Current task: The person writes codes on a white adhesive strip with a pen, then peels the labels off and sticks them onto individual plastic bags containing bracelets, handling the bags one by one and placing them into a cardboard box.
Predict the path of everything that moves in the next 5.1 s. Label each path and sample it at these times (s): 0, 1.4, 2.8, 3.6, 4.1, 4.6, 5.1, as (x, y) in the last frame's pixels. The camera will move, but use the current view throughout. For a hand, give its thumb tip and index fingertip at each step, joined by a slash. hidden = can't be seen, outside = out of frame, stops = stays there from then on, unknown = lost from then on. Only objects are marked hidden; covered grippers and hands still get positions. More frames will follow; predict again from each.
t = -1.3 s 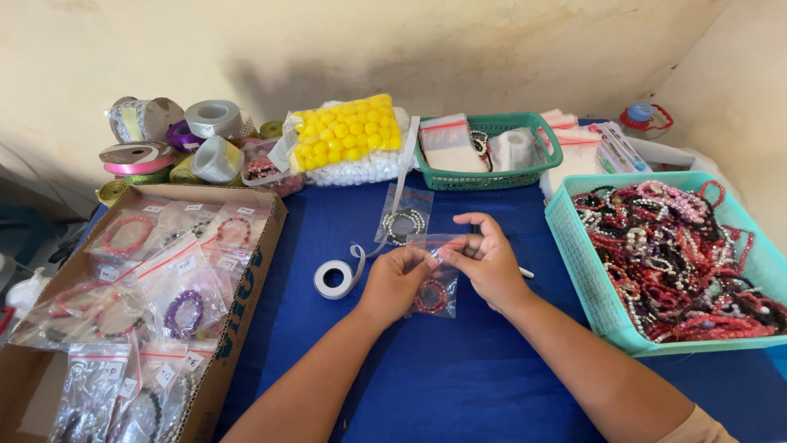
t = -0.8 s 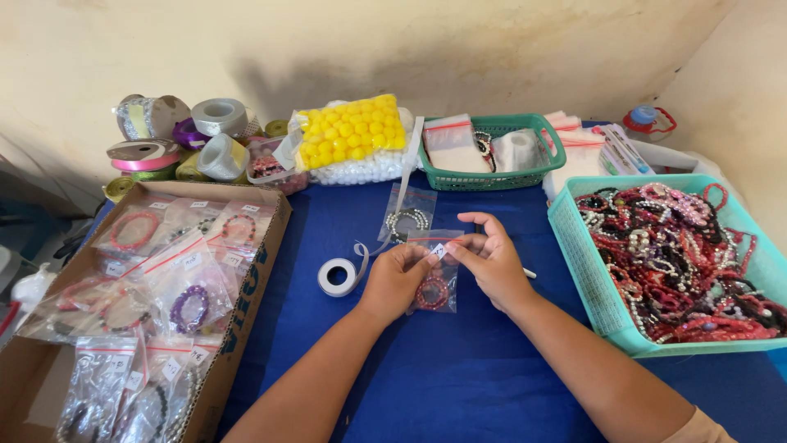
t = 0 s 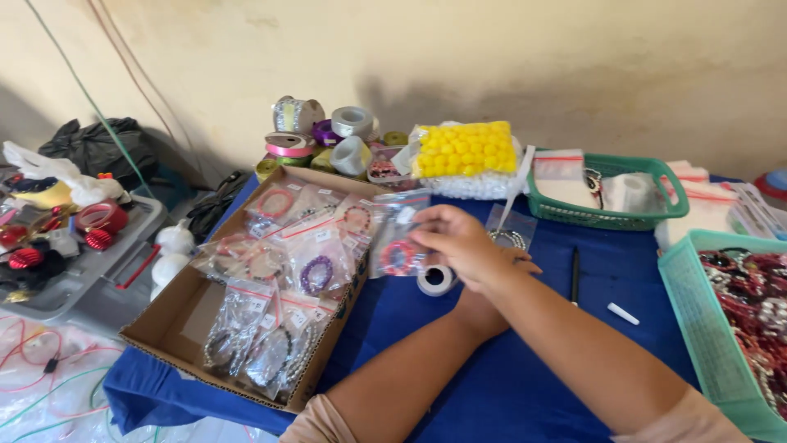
clear bag with red bracelet: (400, 236) (307, 264) stops
clear bag with black and silver bracelet: (509, 234) (509, 234) (509, 234) (509, 234) (522, 234) (541, 287) (539, 312)
white adhesive label roll: (435, 278) (435, 278) (435, 278) (461, 260) (427, 280) stops
small white label: hidden hidden hidden (567, 249) (568, 251) (562, 255) (542, 281)
left hand: (528, 287)/(533, 264) (491, 269)/(493, 243) (529, 284)/(529, 281) (473, 283)/(462, 217) (527, 269)/(524, 250) (554, 301)/(525, 266) (522, 281)/(517, 275)
right hand: (420, 232)/(418, 220) (586, 284)/(572, 274) (538, 289)/(543, 281) (567, 278)/(575, 258) (569, 280)/(577, 257) (567, 275)/(573, 262) (552, 281)/(559, 280)

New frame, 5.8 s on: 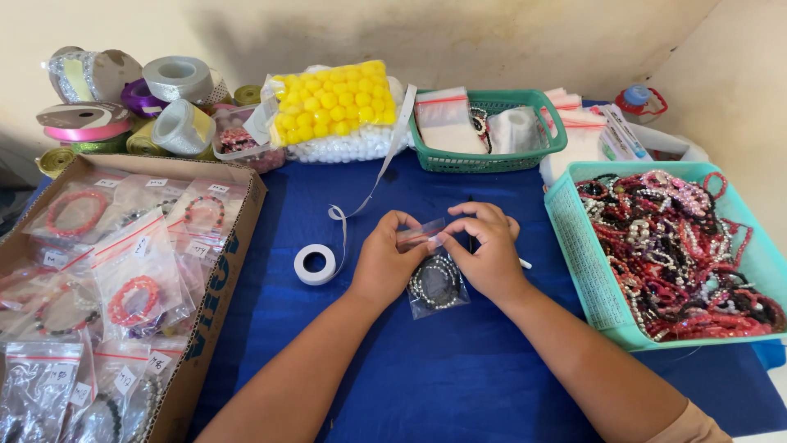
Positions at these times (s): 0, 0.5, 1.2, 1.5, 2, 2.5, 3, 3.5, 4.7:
black pen with white end: (473, 244) (473, 244) (470, 204) (497, 219) (471, 235) (471, 235) (474, 234) (494, 228) (471, 272)
white pen cap: (525, 263) (525, 263) (525, 263) (525, 263) (525, 263) (525, 263) (525, 263) (525, 263) (454, 245)
left hand: (434, 243)/(419, 231) (426, 246)/(415, 224) (408, 244)/(412, 222) (423, 260)/(428, 234) (421, 258)/(418, 240) (421, 257)/(418, 241) (422, 258)/(418, 240) (421, 256)/(417, 240) (418, 250)/(420, 235)
right hand: (442, 239)/(448, 235) (447, 237)/(448, 210) (484, 217)/(479, 207) (463, 226)/(476, 217) (441, 249)/(443, 243) (443, 248)/(445, 244) (445, 248)/(449, 244) (452, 239)/(455, 234) (453, 252)/(453, 240)

